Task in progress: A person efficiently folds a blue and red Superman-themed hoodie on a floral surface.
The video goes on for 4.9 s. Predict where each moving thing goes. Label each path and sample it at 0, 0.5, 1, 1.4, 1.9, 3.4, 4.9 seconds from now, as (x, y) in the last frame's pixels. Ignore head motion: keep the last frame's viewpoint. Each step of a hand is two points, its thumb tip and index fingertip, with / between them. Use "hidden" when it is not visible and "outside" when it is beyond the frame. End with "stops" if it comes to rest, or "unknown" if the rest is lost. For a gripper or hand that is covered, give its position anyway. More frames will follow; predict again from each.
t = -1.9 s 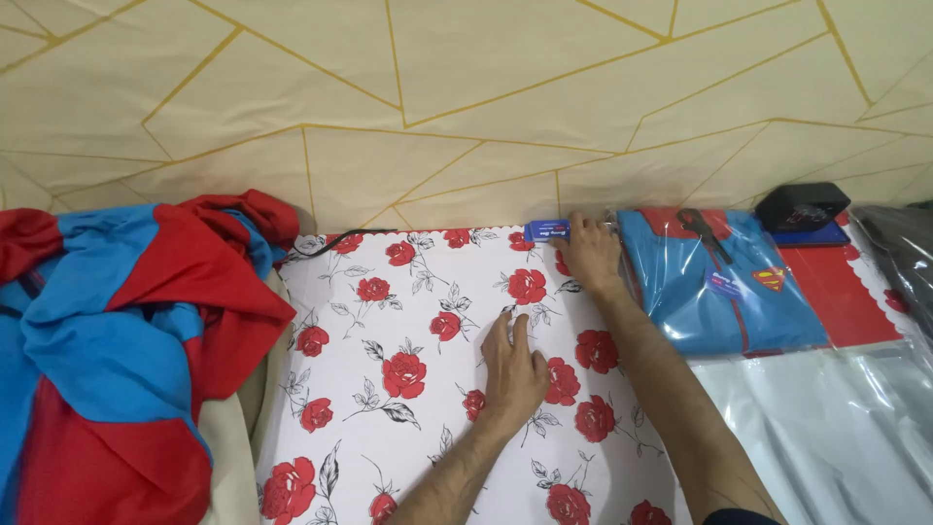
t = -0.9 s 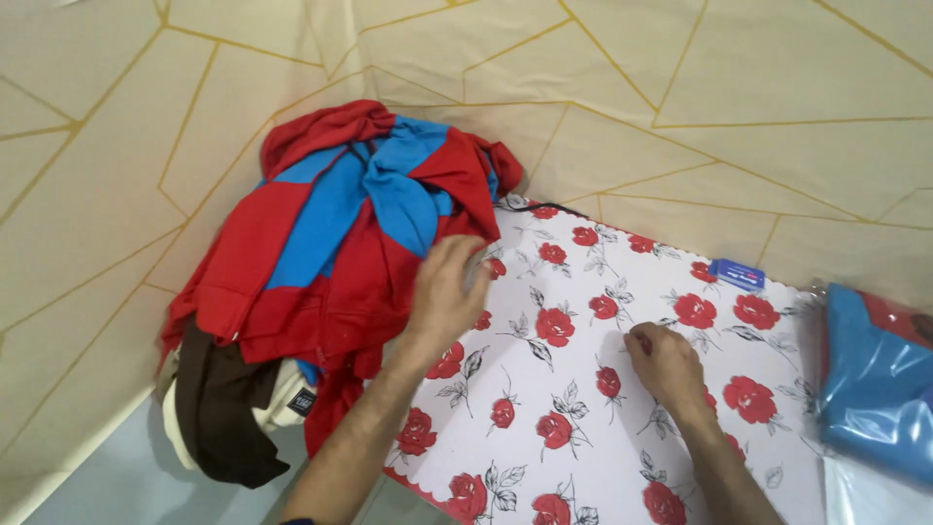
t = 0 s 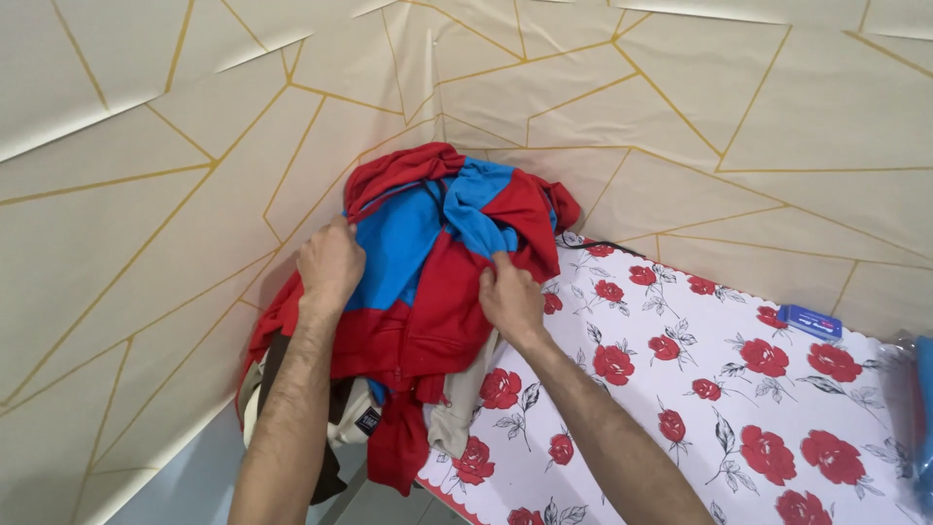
blue and red Superman hoodie: (423, 255) (459, 261) (567, 305) (640, 338) (723, 369) (756, 415) (739, 453)
left hand: (350, 228)/(346, 238) (360, 159)/(358, 178) (442, 88)/(437, 120) (556, 55)/(562, 71) (729, 63)/(734, 75) (614, 334)/(624, 306) outside/(716, 520)
right hand: (486, 272)/(490, 264) (629, 230)/(613, 222) (840, 310)/(821, 305) outside outside outside outside

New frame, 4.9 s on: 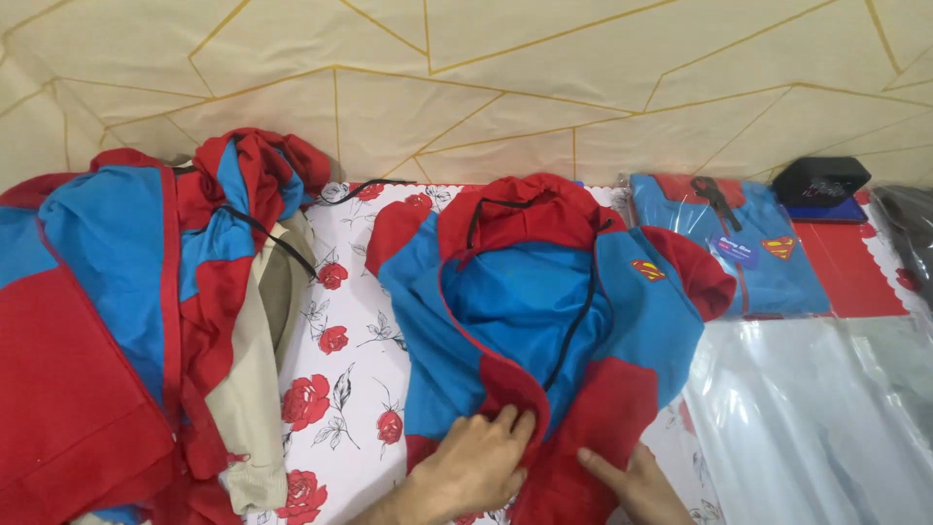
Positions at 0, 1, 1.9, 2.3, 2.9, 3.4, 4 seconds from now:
blue and red Superman hoodie: (539, 335) (530, 323) (524, 320) (497, 283) (517, 324) (472, 331) (459, 331)
left hand: (523, 470)/(529, 415) (564, 489)/(587, 469) (410, 202)/(404, 207) (365, 180)/(358, 173) (414, 297)/(389, 307) (452, 271)/(455, 236) (415, 318)/(394, 291)
right hand: (580, 449)/(582, 417) (561, 428)/(576, 426) (489, 179)/(487, 180) (564, 93)/(560, 95) (632, 255)/(660, 228) (526, 374)/(534, 371) (572, 265)/(604, 236)

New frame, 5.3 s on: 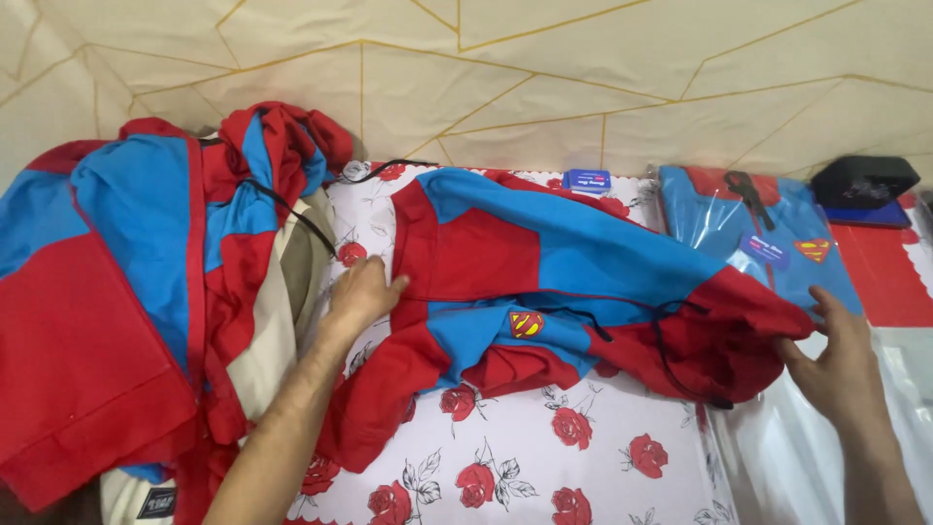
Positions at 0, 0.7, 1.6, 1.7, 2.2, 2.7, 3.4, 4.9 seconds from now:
blue and red Superman hoodie: (547, 292) (545, 310) (575, 287) (572, 284) (566, 290) (559, 318) stops
left hand: (406, 277)/(380, 276) (372, 269)/(362, 265) (496, 251)/(498, 250) (506, 269)/(504, 238) (432, 291)/(469, 242) (422, 378)/(433, 327) (355, 352)/(349, 338) (351, 346)/(353, 337)
right hand: (781, 342)/(818, 287) (715, 381)/(693, 350) (519, 351)/(535, 357) (530, 339)/(534, 343) (602, 381)/(555, 373) outside/(719, 520) (700, 422)/(688, 413) (719, 343)/(723, 335)

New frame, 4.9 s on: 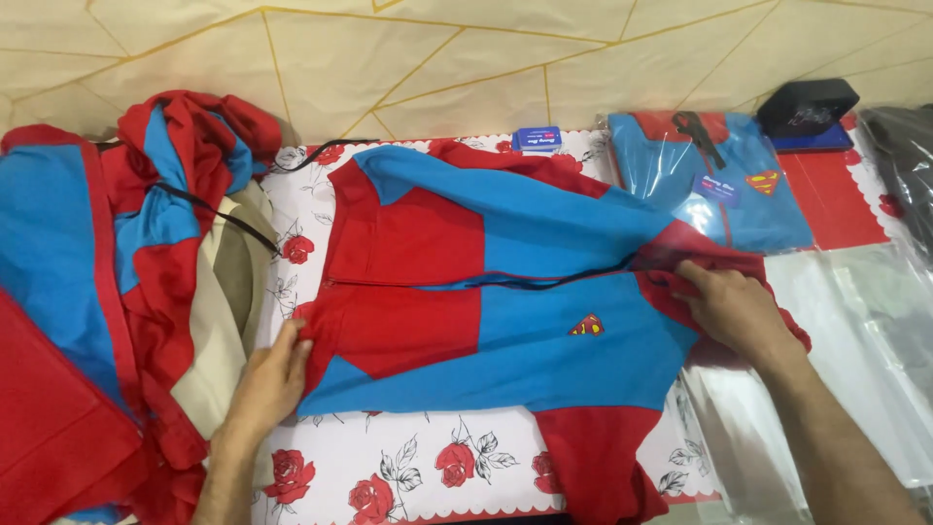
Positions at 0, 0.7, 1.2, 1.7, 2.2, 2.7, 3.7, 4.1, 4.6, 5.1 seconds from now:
blue and red Superman hoodie: (518, 292) (514, 286) (526, 291) (516, 287) (529, 305) (532, 305) (528, 286) (526, 276) (525, 289) (515, 281)
left hand: (307, 344)/(309, 335) (307, 282)/(297, 275) (311, 276)/(296, 271) (326, 374)/(301, 362) (331, 447)/(321, 425) (361, 212)/(357, 180) (345, 183)/(334, 166) (337, 296)/(333, 291) (335, 319)/(322, 301) (325, 273)/(332, 252)
right hand: (679, 286)/(683, 278) (627, 417)/(662, 431) (669, 405)/(676, 405) (663, 393)/(679, 377) (689, 408)/(697, 376) (646, 194)/(647, 193) (605, 134)/(628, 98) (472, 297)/(475, 287) (344, 298)/(338, 292) (338, 283)/(336, 274)

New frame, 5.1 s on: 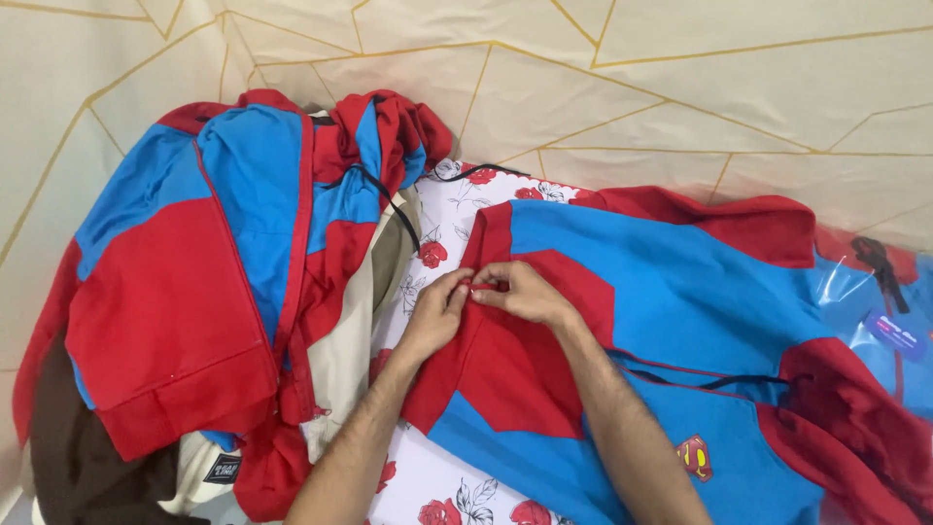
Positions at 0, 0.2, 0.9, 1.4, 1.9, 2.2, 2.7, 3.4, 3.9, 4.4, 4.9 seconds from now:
left hand: (462, 286)/(473, 269) (453, 284)/(466, 270) (461, 288)/(463, 279) (466, 292)/(470, 284) stops

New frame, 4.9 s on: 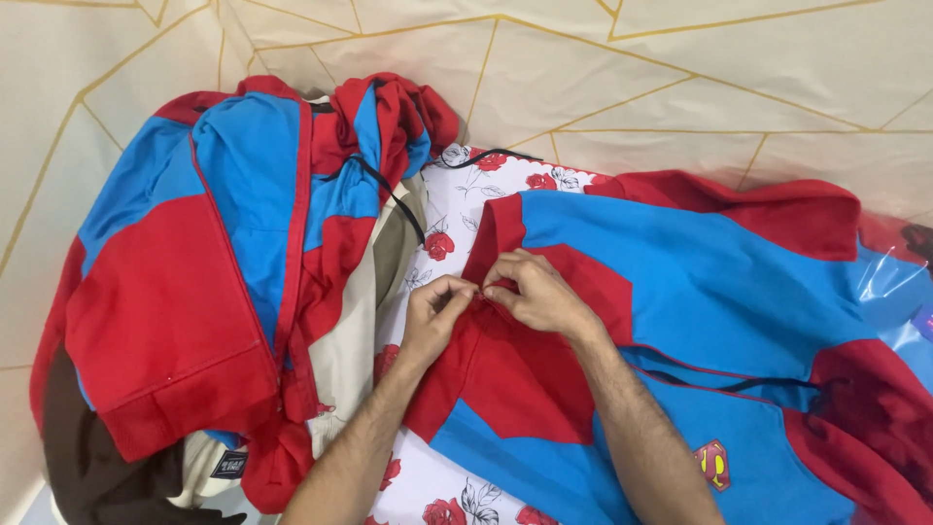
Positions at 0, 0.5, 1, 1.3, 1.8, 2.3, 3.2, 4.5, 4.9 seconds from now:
left hand: (472, 289)/(478, 288) (477, 291)/(480, 292) (475, 295)/(479, 296) (473, 289)/(478, 287) (475, 289)/(485, 288) (468, 287)/(472, 295) (466, 288)/(470, 297) (466, 287)/(461, 296) (457, 281)/(458, 291)
right hand: (489, 294)/(485, 294) (483, 296)/(481, 297) (480, 294)/(479, 295) (476, 286)/(471, 269) (480, 316)/(485, 308) (477, 315)/(482, 312) (487, 314)/(484, 311) (487, 312)/(487, 308) (503, 319)/(503, 314)

